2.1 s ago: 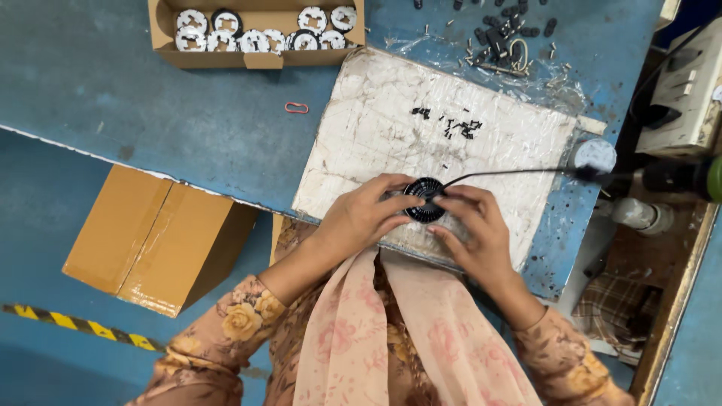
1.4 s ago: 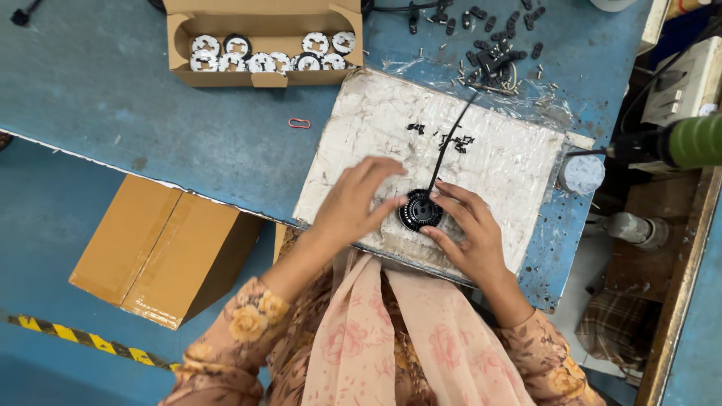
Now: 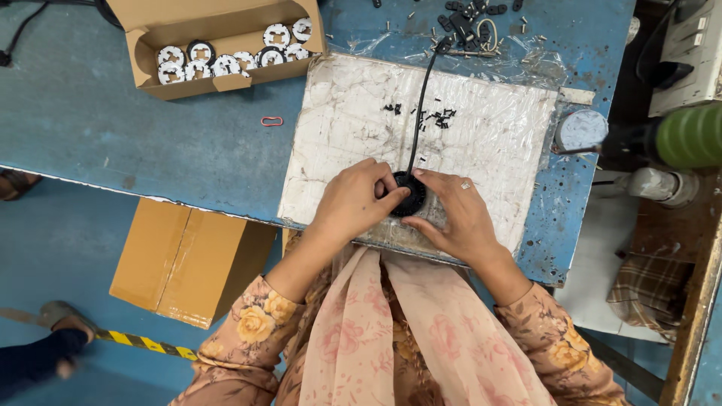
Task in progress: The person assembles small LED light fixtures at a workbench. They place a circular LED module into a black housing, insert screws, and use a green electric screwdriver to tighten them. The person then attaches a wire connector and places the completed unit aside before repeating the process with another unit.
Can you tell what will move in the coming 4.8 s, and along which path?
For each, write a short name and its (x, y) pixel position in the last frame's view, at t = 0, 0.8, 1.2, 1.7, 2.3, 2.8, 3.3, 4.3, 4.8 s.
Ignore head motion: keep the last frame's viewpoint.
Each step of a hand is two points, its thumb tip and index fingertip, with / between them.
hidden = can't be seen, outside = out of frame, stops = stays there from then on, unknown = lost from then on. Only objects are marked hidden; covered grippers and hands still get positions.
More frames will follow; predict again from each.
black round finned light housing with cable: (405, 194) (399, 191) (394, 188) (396, 186) (396, 183) (396, 185) (389, 188) outside outside
green electric screwdriver: (683, 136) (594, 191) (495, 205) (454, 193) (415, 191) (402, 188) (462, 185) outside hidden
left hand: (402, 194)/(387, 192) (405, 221)/(413, 174) (400, 218)/(408, 167) (401, 216)/(405, 165) (398, 213)/(401, 157) (401, 215)/(403, 161) (403, 218)/(390, 154) outside outside/(14, 16)
right hand: (405, 222)/(424, 175) (642, 210)/(706, 195) (562, 253)/(596, 226) (549, 244)/(546, 204) (563, 296)/(520, 176) (562, 267)/(515, 157) (640, 228)/(576, 134) (573, 158)/(604, 142) unknown

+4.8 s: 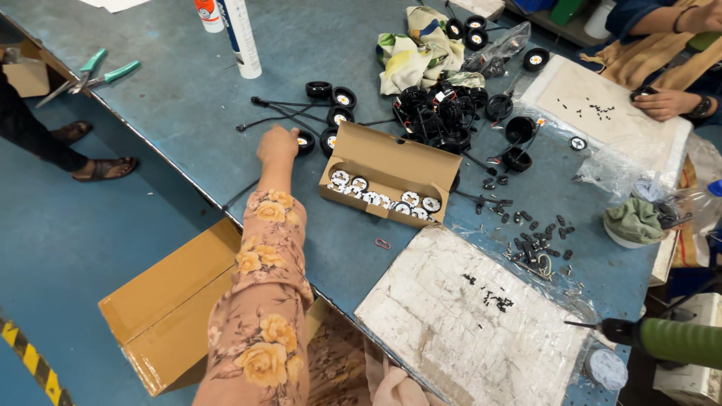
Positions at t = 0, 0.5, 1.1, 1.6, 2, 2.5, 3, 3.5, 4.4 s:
black round finned light housing with cable: (302, 142) (325, 122) (380, 113) stops
black round light housing with wired LED chip and cable: hidden hidden hidden (461, 95) (471, 86) (533, 233) (497, 310) (484, 321) (474, 337)
left hand: (298, 128)/(284, 139) (321, 127)/(320, 116) (442, 95)/(433, 88) (441, 82)/(443, 88) (470, 40)/(477, 48) (521, 207)/(527, 215) (417, 365)/(420, 354) (465, 316)/(462, 307) (466, 353)/(468, 326)

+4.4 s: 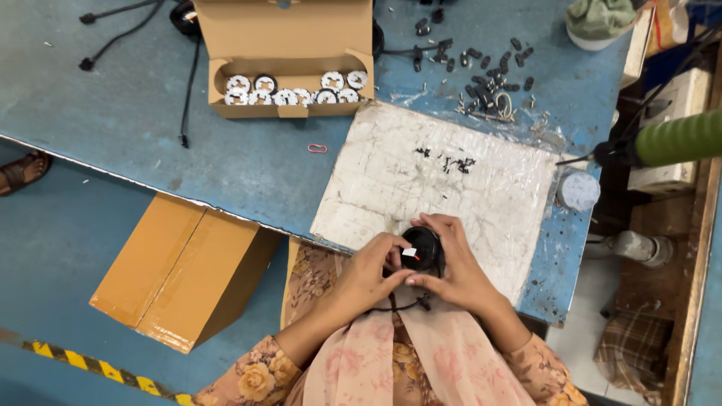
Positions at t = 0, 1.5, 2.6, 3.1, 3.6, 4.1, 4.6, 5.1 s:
thin white paste applicator stick: hidden hidden (596, 210) (608, 203) (566, 233) (521, 265) (450, 268) (442, 261)
left hand: (413, 269)/(410, 240) (413, 244)/(410, 235) (412, 248)/(407, 239) (412, 248)/(406, 240) (413, 250)/(409, 241) (408, 253)/(406, 245) (411, 260)/(410, 251) (412, 260)/(410, 252)
right hand: (408, 284)/(421, 217) (581, 217)/(585, 214) (614, 212)/(617, 204) (624, 210)/(632, 207) (619, 219)/(628, 215) (538, 262)/(541, 258) (463, 274)/(465, 267) (461, 272)/(462, 264)

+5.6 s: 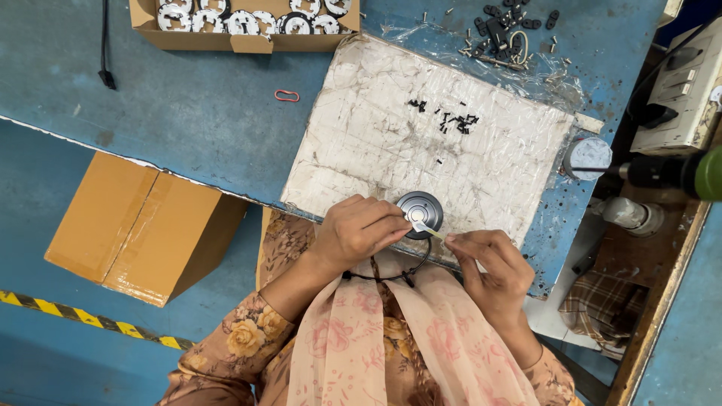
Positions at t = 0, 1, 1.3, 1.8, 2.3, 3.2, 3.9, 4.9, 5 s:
black round light housing with wired LED chip and cable: (419, 215) (417, 216) (418, 214) (420, 214) (419, 216) (420, 215) (414, 217) (420, 250) (421, 250)
thin white paste applicator stick: (435, 233) (439, 233) (444, 235) (592, 200) hidden hidden hidden (612, 191) (612, 191)
left hand: (405, 231)/(403, 223) (403, 232)/(400, 226) (403, 231)/(400, 224) (405, 227)/(401, 220) (408, 220)/(403, 214) (409, 210)/(400, 206) (375, 234)/(380, 215) (402, 260)/(407, 254) (402, 264)/(408, 250)
right hand: (458, 246)/(454, 238) (461, 241)/(454, 238) (471, 242)/(468, 237) (591, 204)/(593, 197) (600, 197)/(615, 187) (420, 241)/(430, 225) (401, 241)/(441, 181) (400, 292)/(433, 218) (401, 289)/(433, 215)

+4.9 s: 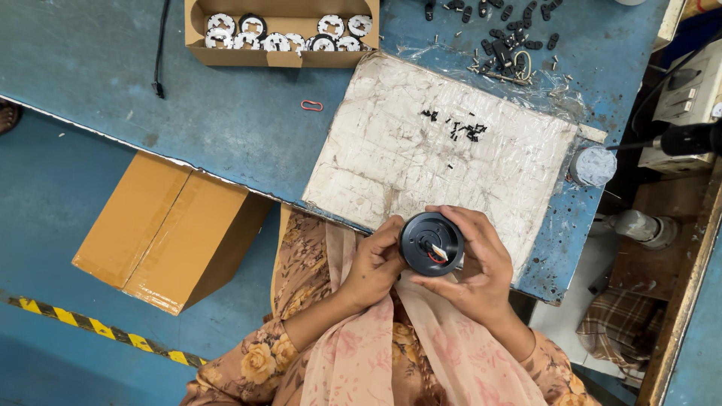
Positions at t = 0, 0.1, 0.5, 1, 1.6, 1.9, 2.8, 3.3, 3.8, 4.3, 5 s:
black round light housing with wired LED chip and cable: (431, 244) (432, 243) (431, 232) (433, 229) (428, 225) (426, 225) (428, 224) (433, 224) stops
left hand: (414, 257)/(419, 251) (414, 260)/(420, 246) (405, 255)/(404, 239) (421, 235)/(413, 226) (411, 227)/(406, 222) (408, 222)/(409, 217) (421, 229)/(420, 214) (427, 226)/(422, 215) (426, 228)/(421, 217) (429, 227)/(426, 216) (430, 226)/(428, 216)
right hand: (411, 278)/(442, 208) (411, 275)/(442, 206) (421, 263)/(435, 201) (422, 256)/(437, 201) (415, 247)/(443, 216) (415, 247)/(435, 226) (414, 247)/(436, 226) (423, 249)/(441, 231) stops

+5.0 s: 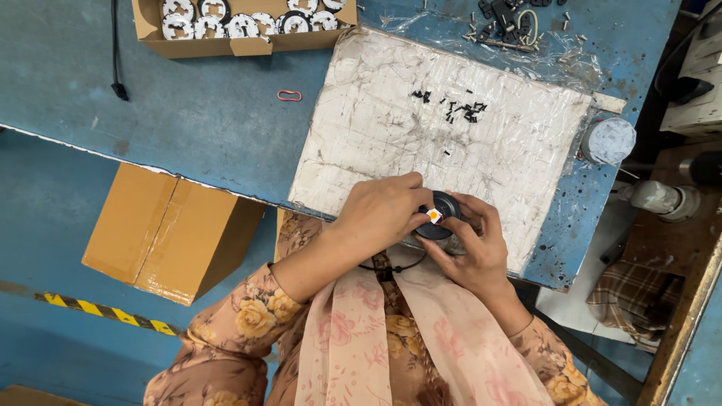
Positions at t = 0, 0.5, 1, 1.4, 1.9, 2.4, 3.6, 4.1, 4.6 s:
left hand: (428, 218)/(425, 207) (430, 220)/(423, 209) (432, 217)/(422, 206) (432, 218)/(425, 207) (414, 235)/(420, 222) (407, 231)/(419, 217) (427, 238)/(426, 205) stops
right hand: (423, 238)/(444, 219) (429, 240)/(446, 219) (434, 242)/(448, 218) stops

